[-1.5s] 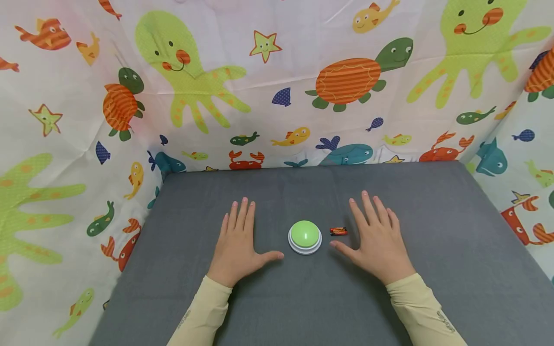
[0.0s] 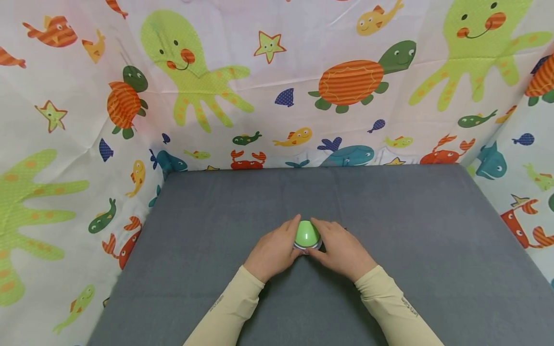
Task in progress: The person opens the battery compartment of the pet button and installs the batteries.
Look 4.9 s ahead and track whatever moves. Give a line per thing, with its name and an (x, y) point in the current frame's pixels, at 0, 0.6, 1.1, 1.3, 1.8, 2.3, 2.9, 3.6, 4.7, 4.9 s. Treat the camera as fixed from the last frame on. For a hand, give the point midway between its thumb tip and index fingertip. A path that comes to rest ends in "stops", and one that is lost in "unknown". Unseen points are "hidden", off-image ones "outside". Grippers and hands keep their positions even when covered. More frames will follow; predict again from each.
left hand: (304, 231) (305, 230) (303, 231) (303, 231) (303, 227) (304, 238) (308, 244) (308, 236) stops
right hand: (310, 234) (310, 235) (310, 235) (309, 236) (309, 230) (312, 238) (314, 245) stops

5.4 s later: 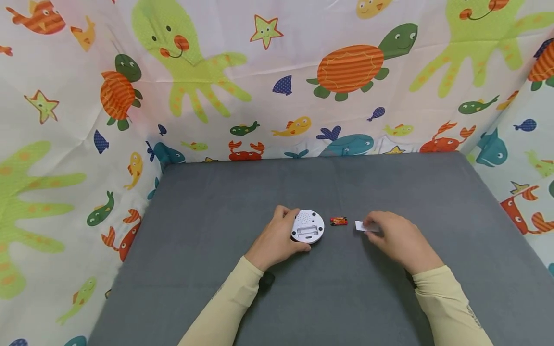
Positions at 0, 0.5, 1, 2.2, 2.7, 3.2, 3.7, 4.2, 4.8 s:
red and black battery: (338, 219) (338, 219) (338, 220) (309, 227) (308, 231) (308, 230) (308, 232) (306, 230) (305, 228)
right hand: (365, 230) (351, 218) (340, 217) (314, 225) (312, 229) (314, 223) (317, 218) (315, 218) (338, 221)

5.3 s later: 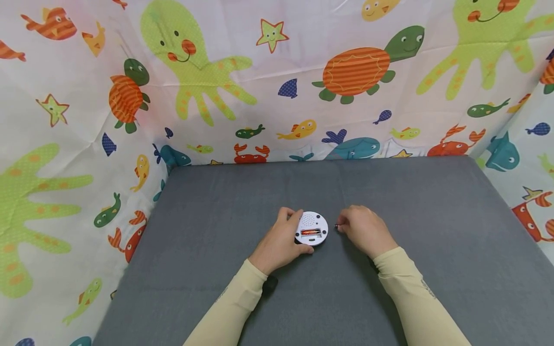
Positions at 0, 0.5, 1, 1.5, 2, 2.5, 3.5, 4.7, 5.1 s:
white battery cover: (378, 237) (378, 237) (378, 237) (378, 237) (378, 237) (378, 237) (379, 239) (314, 230) (311, 233)
red and black battery: (341, 228) (317, 228) (308, 235) hidden hidden hidden (312, 235) (309, 236) hidden
right hand: (341, 227) (316, 229) (308, 235) (306, 227) (309, 222) (311, 220) (379, 243) (321, 235) (317, 238)

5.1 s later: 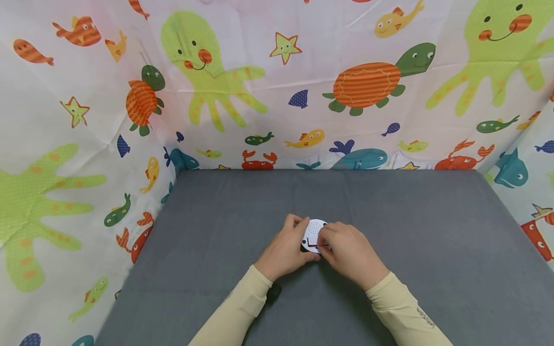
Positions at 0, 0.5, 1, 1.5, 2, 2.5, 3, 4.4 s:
right hand: (323, 246) (323, 246) (321, 240) (327, 241) (326, 243) (330, 237) (331, 234) (325, 234)

